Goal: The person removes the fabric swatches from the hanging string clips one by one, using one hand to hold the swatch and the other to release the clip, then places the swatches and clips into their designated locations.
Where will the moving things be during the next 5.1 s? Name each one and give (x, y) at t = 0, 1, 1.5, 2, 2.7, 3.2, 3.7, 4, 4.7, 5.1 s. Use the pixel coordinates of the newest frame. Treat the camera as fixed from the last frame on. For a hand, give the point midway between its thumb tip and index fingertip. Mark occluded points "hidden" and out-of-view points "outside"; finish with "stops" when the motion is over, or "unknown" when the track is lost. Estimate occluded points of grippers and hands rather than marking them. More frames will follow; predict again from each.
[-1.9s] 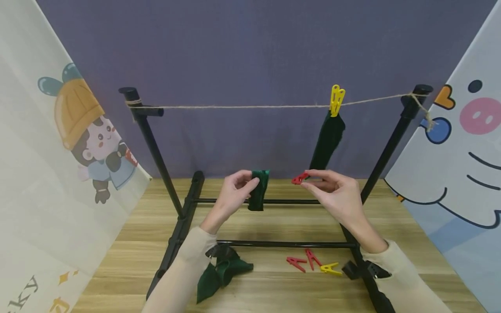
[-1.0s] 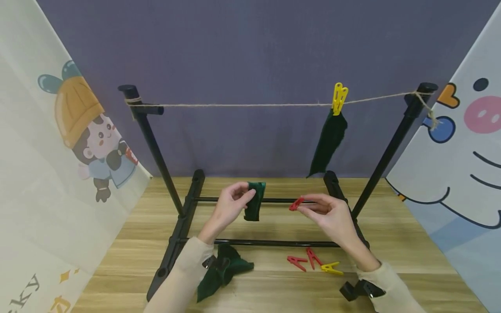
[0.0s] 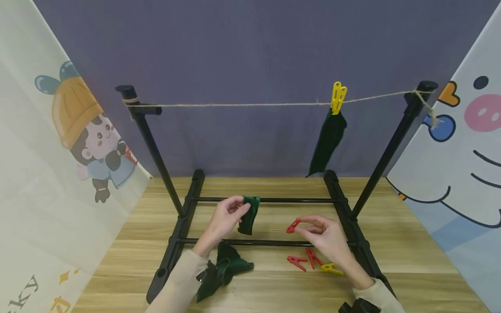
dark green fabric swatch: (249, 215) (237, 241) (230, 260) (230, 265) (228, 266) stops
red clothespin: (294, 226) (282, 255) (280, 260) (277, 263) stops
left hand: (249, 204) (240, 233) (235, 252) (231, 266) (231, 259) (234, 249) (241, 238) (246, 231) (260, 215) (265, 206)
right hand: (300, 226) (288, 259) (285, 266) (285, 270) (286, 266) (291, 253) (294, 241) (297, 231) (303, 210) (307, 201)

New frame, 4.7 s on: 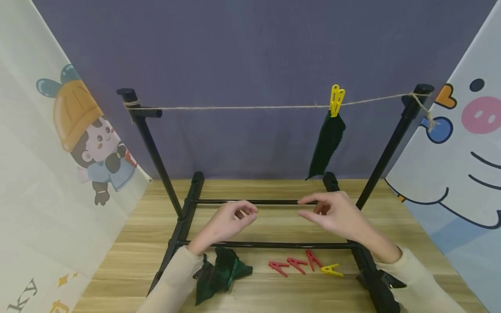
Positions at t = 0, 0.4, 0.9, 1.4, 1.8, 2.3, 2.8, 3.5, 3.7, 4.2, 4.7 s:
left hand: (260, 216) (265, 208) (269, 197) (277, 184) (289, 174) (303, 162) (308, 156) (325, 138) stops
right hand: (302, 212) (306, 202) (311, 188) (318, 169) (323, 153) (336, 129) (351, 97) (343, 85) (342, 86) (345, 89) (349, 87)

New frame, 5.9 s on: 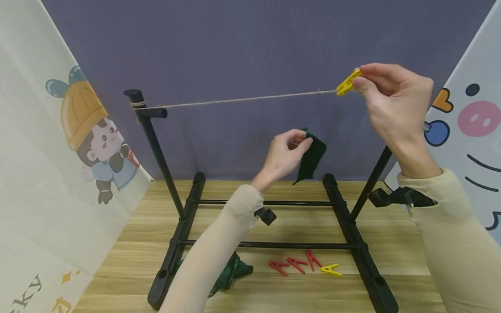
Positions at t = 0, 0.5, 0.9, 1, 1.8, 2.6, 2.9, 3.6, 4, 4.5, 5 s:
dark green fabric swatch: (312, 156) (296, 159) (289, 161) (286, 161) (274, 163) (260, 169) (256, 171) (253, 181) (249, 187) (245, 194) (242, 201)
yellow clothespin: (348, 83) (347, 83) (343, 85) (342, 85) (356, 79) (352, 106) (347, 118) (331, 138) (323, 153) (318, 173) (312, 194)
left hand: (314, 138) (299, 142) (290, 143) (288, 143) (275, 147) (260, 153) (255, 157) (254, 167) (251, 173) (247, 180) (243, 188)
right hand: (362, 71) (359, 71) (353, 74) (353, 74) (374, 64) (369, 95) (361, 110) (341, 137) (334, 149) (329, 176) (324, 200)

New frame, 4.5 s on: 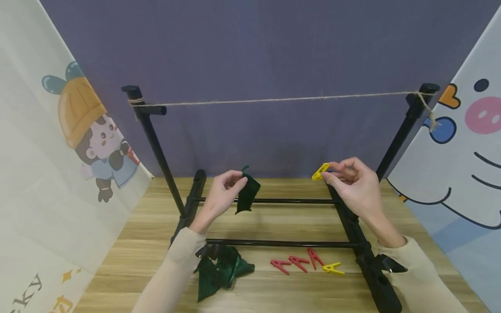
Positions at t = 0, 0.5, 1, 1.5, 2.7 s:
dark green fabric swatch: (247, 193) (244, 200) (240, 209) (237, 214) (225, 235)
yellow clothespin: (321, 171) (316, 192) (313, 223) (309, 238) (308, 262)
left hand: (248, 178) (244, 186) (241, 196) (237, 202) (227, 225)
right hand: (333, 174) (327, 199) (315, 226) (308, 238) (312, 265)

